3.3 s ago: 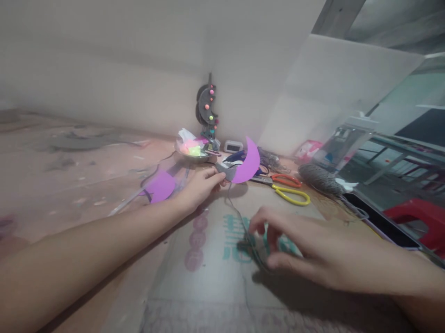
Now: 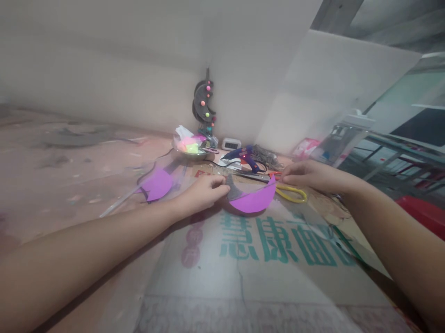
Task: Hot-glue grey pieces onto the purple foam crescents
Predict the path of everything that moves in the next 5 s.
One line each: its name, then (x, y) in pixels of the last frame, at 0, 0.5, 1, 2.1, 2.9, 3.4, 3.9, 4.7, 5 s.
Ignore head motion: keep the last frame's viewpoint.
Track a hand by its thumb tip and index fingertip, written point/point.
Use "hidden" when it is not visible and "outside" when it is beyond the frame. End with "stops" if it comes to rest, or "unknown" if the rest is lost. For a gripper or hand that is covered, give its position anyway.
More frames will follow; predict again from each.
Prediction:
purple foam crescent with grey-wrapped tip: (252, 202) (254, 207) (259, 212) (256, 219) (256, 220) (257, 217) (248, 192) (250, 190) (251, 189)
grey yarn strand: (268, 182) (268, 180) (265, 184) (247, 200) (247, 200) (248, 198) hidden hidden hidden
left hand: (228, 189)/(221, 196) (230, 191)/(221, 198) (232, 193)/(222, 199) (238, 184)/(229, 194) (238, 185)/(229, 195) (237, 184)/(230, 194) (226, 171)/(221, 182) (234, 180)/(230, 188) (234, 179)/(229, 187)
right hand: (280, 181)/(283, 186) (276, 173)/(282, 179) (272, 169)/(271, 172) (247, 202)/(248, 203) (246, 199)/(251, 206) (246, 201)/(249, 207) (261, 188)/(257, 182) (254, 186)/(256, 205) (255, 198)/(251, 179)

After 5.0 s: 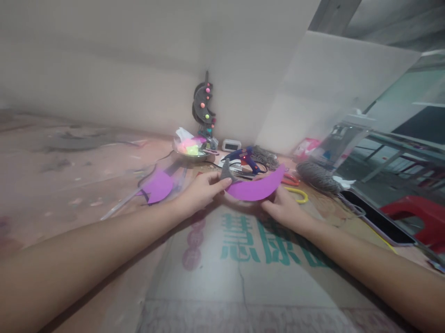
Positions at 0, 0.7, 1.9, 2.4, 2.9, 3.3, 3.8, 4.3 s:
purple foam crescent with grey-wrapped tip: (251, 191) (261, 210) (251, 187) (257, 185) (253, 192) (256, 204) (251, 200) (252, 177)
grey yarn strand: hidden (248, 195) hidden hidden hidden (251, 193) (265, 172) (248, 205)
left hand: (234, 181)/(229, 188) (240, 193)/(238, 198) (231, 179)/(224, 189) (232, 178)/(229, 190) (232, 176)/(224, 187) (235, 181)/(224, 193) (233, 181)/(223, 192) (228, 176)/(223, 184)
right hand: (255, 199)/(251, 181) (248, 193)/(251, 196) (256, 194)/(256, 190) (261, 180)/(261, 199) (257, 186)/(256, 195) (255, 193)/(249, 192) (282, 171)/(274, 167) unknown

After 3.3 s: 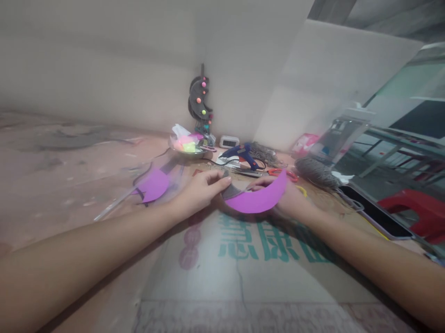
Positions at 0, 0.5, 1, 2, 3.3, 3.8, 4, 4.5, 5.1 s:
purple foam crescent with grey-wrapped tip: (254, 201) (249, 197) (250, 174) (253, 185) (242, 187) stops
grey yarn strand: (249, 190) (264, 168) (246, 202) (249, 207) (258, 218) stops
blue hot glue gun: (241, 153) (241, 153) (241, 153) (242, 152) (274, 186) (272, 189) stops
left hand: (232, 178)/(221, 190) (230, 178)/(220, 189) (225, 173)/(220, 181) (231, 176)/(223, 187) (225, 174)/(216, 183) (224, 172)/(216, 182) (223, 173)/(217, 182) stops
right hand: (253, 190)/(247, 189) (280, 167)/(273, 163) unknown

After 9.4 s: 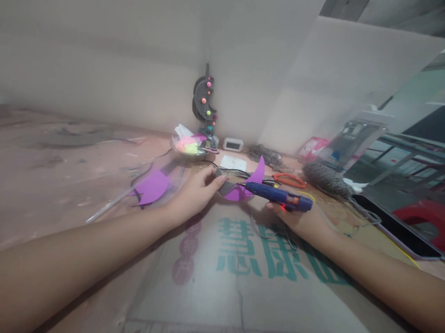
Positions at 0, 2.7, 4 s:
purple foam crescent with grey-wrapped tip: (242, 192) (251, 177) (249, 197)
grey yarn strand: (262, 231) (252, 218) (279, 201)
blue hot glue gun: (278, 195) (246, 154) (246, 154)
right hand: (267, 201)/(274, 204) (274, 153)/(278, 153) (269, 181)/(268, 185)

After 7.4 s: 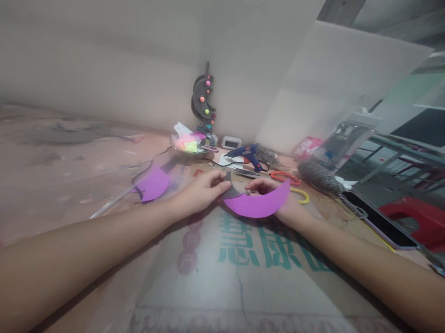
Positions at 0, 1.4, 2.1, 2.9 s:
purple foam crescent with grey-wrapped tip: (255, 205) (258, 209) (254, 185) (257, 185)
left hand: (232, 183)/(226, 188) (235, 187)/(229, 192) (232, 179)/(227, 183) (238, 198)/(238, 189)
right hand: (249, 193)/(247, 190) (246, 196)/(246, 200) (255, 183)/(257, 194) (255, 186)/(254, 194)

